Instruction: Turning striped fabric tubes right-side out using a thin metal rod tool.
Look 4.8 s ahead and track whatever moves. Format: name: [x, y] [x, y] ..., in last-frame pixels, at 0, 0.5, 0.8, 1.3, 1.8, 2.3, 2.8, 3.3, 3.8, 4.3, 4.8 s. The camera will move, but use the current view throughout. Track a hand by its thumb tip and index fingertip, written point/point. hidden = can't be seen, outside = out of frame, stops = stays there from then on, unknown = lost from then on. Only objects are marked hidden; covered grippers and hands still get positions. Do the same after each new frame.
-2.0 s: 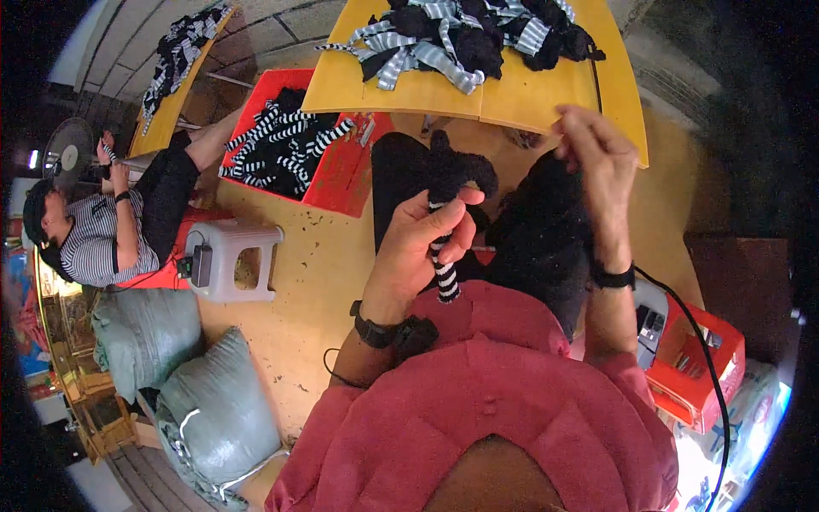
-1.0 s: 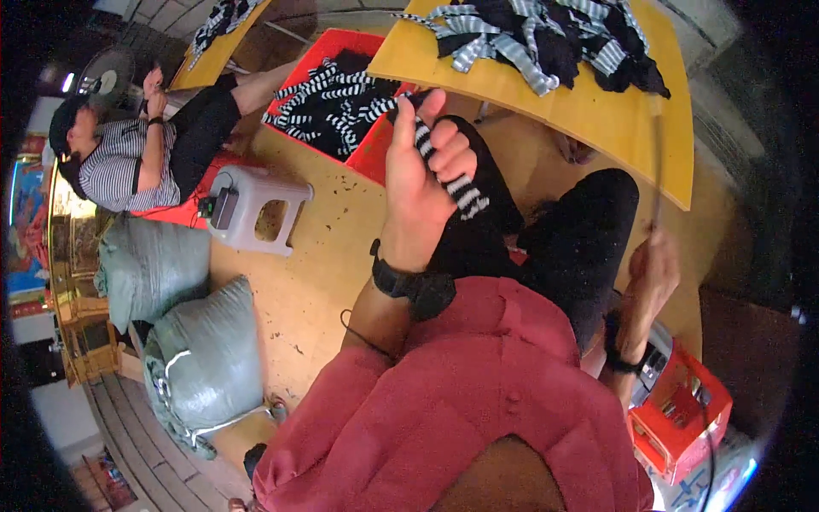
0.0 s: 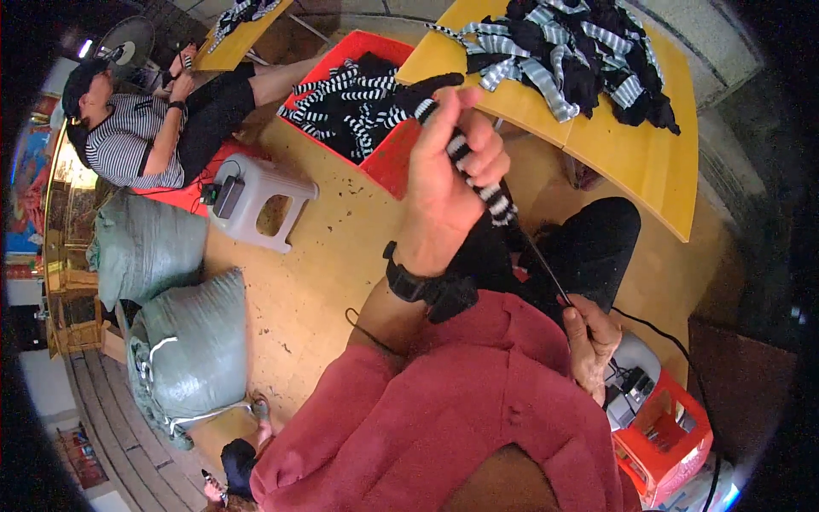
striped fabric tube with black end: [456, 146] [534, 195] [527, 196] [554, 243] [550, 229] [510, 181] [553, 192] [528, 207] [537, 206] [523, 193] [415, 141]
thin dark metal rod with brass tip: [535, 252] [541, 222] [540, 226] [554, 258] [541, 249] [527, 216] [557, 214] [542, 226] [546, 230] [534, 218] [566, 301]
left hand: [439, 96]/[474, 97] [587, 222]/[601, 226] [501, 149]/[529, 134] [560, 200]/[561, 216] [553, 194]/[535, 230] [467, 123]/[490, 112] [537, 189]/[526, 187] [494, 161]/[491, 127] [507, 172]/[497, 167] [508, 169]/[517, 155] [395, 115]/[402, 114]
right hand: [568, 311]/[567, 303] [560, 295]/[554, 290] [566, 296]/[558, 295] [565, 306]/[557, 305] [549, 296]/[545, 292] [553, 301]/[548, 298] [566, 283]/[555, 278] [572, 295]/[570, 288] [568, 296]/[560, 292] [561, 288]/[553, 282] [594, 308]/[593, 304]

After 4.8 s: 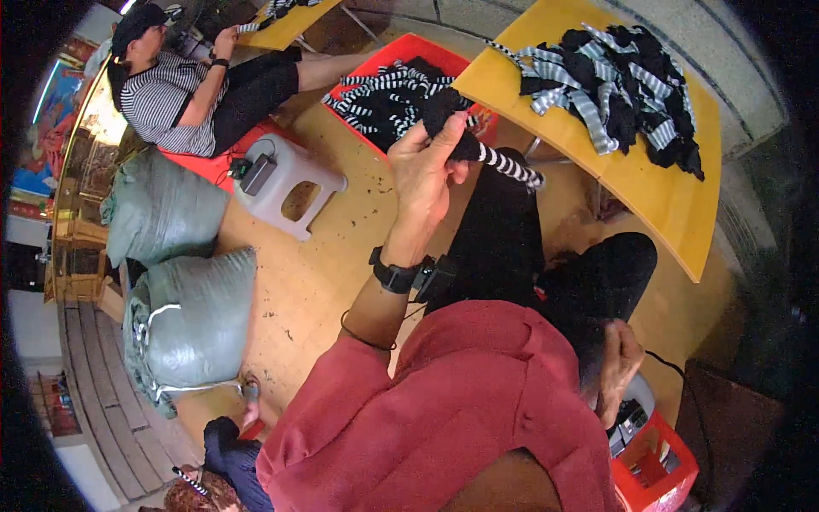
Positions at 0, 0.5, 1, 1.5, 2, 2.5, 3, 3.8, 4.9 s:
striped fabric tube with black end: [473, 148] [531, 224] [382, 75] hidden hidden hidden hidden hidden hidden
thin dark metal rod with brass tip: [582, 321] [476, 244] [629, 182] [651, 175] [649, 171] [655, 193] stops
second striped fabric tube with black end: [587, 115] [587, 115] [587, 115] [587, 115] [586, 103] [580, 108] [577, 173] [590, 218] [584, 231]
left hand: [461, 121]/[465, 121] [535, 204]/[539, 188] [379, 68]/[369, 65] [606, 155]/[597, 143] [574, 121]/[567, 115] [579, 144]/[573, 140] [560, 174]/[557, 164] [584, 220]/[586, 213] [573, 247]/[571, 242]
right hand: [607, 330]/[606, 327] [539, 287]/[528, 289] [629, 241]/[617, 240] [666, 219]/[669, 213] [668, 208]/[672, 204] [584, 124]/[582, 97] [583, 121]/[585, 100] [596, 237]/[603, 228] [589, 259]/[584, 259]

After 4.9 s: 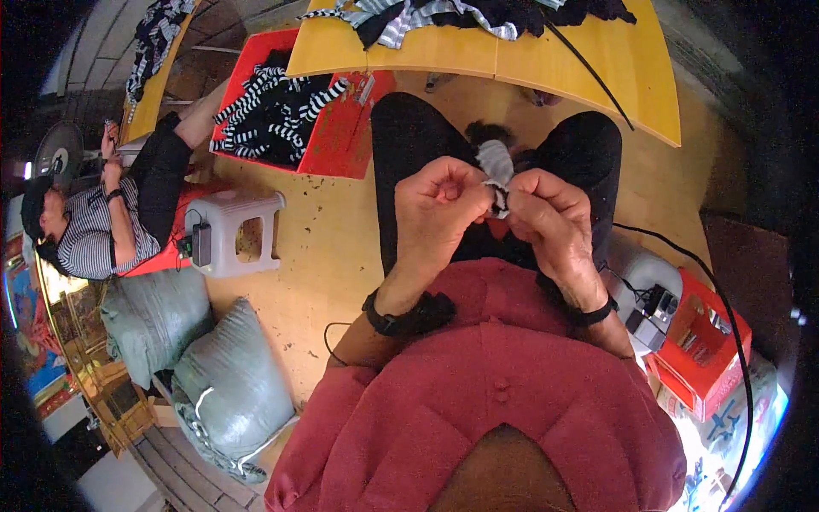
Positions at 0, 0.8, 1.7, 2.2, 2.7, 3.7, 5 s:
second striped fabric tube with black end: [495, 166] [509, 183] [497, 168] [523, 183] [504, 165] [509, 173] [511, 177]
left hand: [490, 191]/[483, 187] [491, 195]/[487, 179] [497, 205]/[487, 199] [492, 197]/[478, 182] [502, 221]/[485, 185] [488, 199]/[489, 187] [490, 197]/[490, 183]
right hand: [516, 200]/[511, 201] [528, 202]/[522, 200] [520, 195]/[521, 184] [513, 219]/[508, 214] [523, 205]/[523, 196] [512, 218]/[517, 212] [520, 196]/[523, 196]

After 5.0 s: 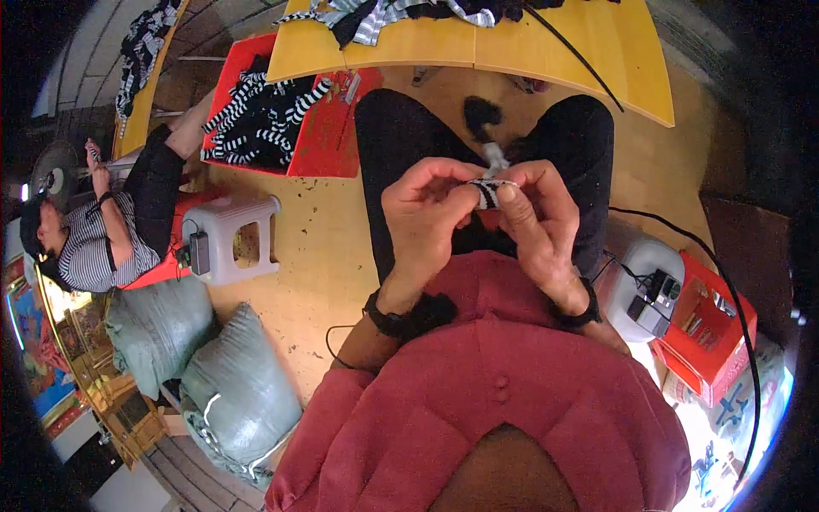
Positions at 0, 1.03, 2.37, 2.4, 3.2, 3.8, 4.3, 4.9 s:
second striped fabric tube with black end: [493, 166] [485, 192] [498, 199] [498, 198] [489, 204] [491, 202] [483, 198] [491, 216]
left hand: [473, 189]/[471, 174] [472, 210]/[465, 175] [488, 208]/[478, 189] [488, 211]/[478, 187] [470, 193]/[460, 180] [474, 216]/[456, 178] [473, 203]/[441, 159] [476, 200]/[444, 176]
right hand: [504, 186]/[507, 186] [506, 194]/[505, 184] [518, 181]/[517, 182] [521, 181]/[518, 181] [506, 209]/[509, 208] [522, 201]/[522, 200] [502, 205]/[508, 194] [519, 210]/[521, 208]

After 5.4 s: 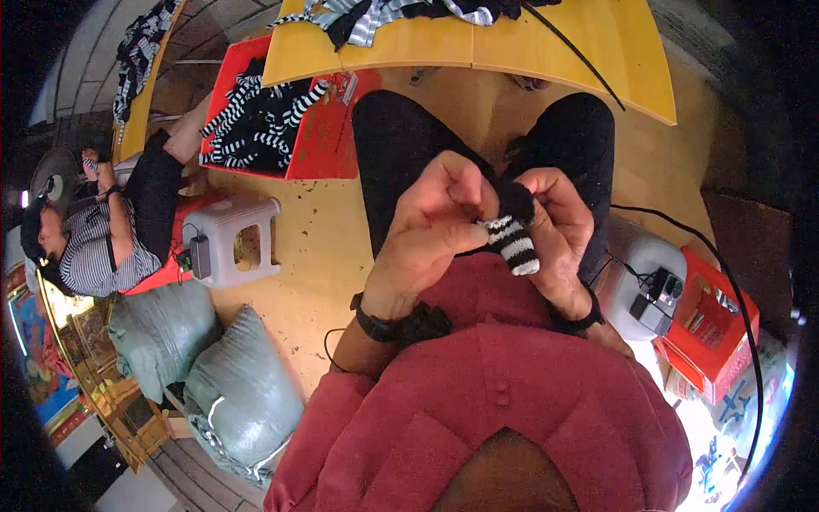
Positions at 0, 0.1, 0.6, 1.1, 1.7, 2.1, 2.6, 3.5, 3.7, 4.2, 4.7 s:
second striped fabric tube with black end: [509, 229] [503, 223] [499, 221] [494, 222] [516, 231] [484, 214] [479, 228] [511, 218] [513, 226] [502, 232] [493, 241]
left hand: [488, 241]/[464, 183] [486, 235]/[460, 187] [480, 218]/[444, 176] [486, 214]/[457, 200] [492, 221]/[464, 187] [472, 195]/[444, 173] [478, 201]/[459, 175] [498, 223]/[483, 185] [500, 232]/[496, 204] [512, 241]/[509, 207] [498, 260]/[499, 240]
right hand: [521, 194]/[522, 189] [523, 191]/[521, 185] [510, 215]/[513, 211] [535, 220]/[533, 214] [525, 199]/[525, 196] [515, 205]/[518, 201] [508, 219]/[511, 208] [526, 202]/[528, 194] [530, 205]/[535, 199] [526, 218]/[536, 210] [513, 241]/[525, 235]

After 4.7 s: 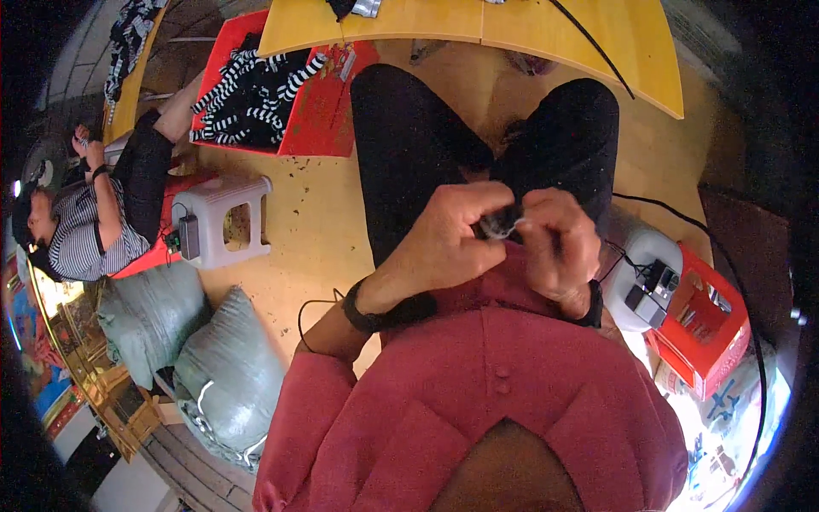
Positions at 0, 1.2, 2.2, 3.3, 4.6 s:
second striped fabric tube with black end: [499, 221] [453, 176] [451, 206] [465, 197] [428, 193]
left hand: [503, 241]/[505, 221] [437, 122]/[456, 139] [466, 229]/[488, 225] [563, 227]/[534, 245] [510, 186]/[488, 239]
right hand: [519, 222]/[533, 216] [474, 253]/[476, 206] [546, 357]/[466, 313] [572, 336]/[478, 361] [563, 378]/[440, 370]

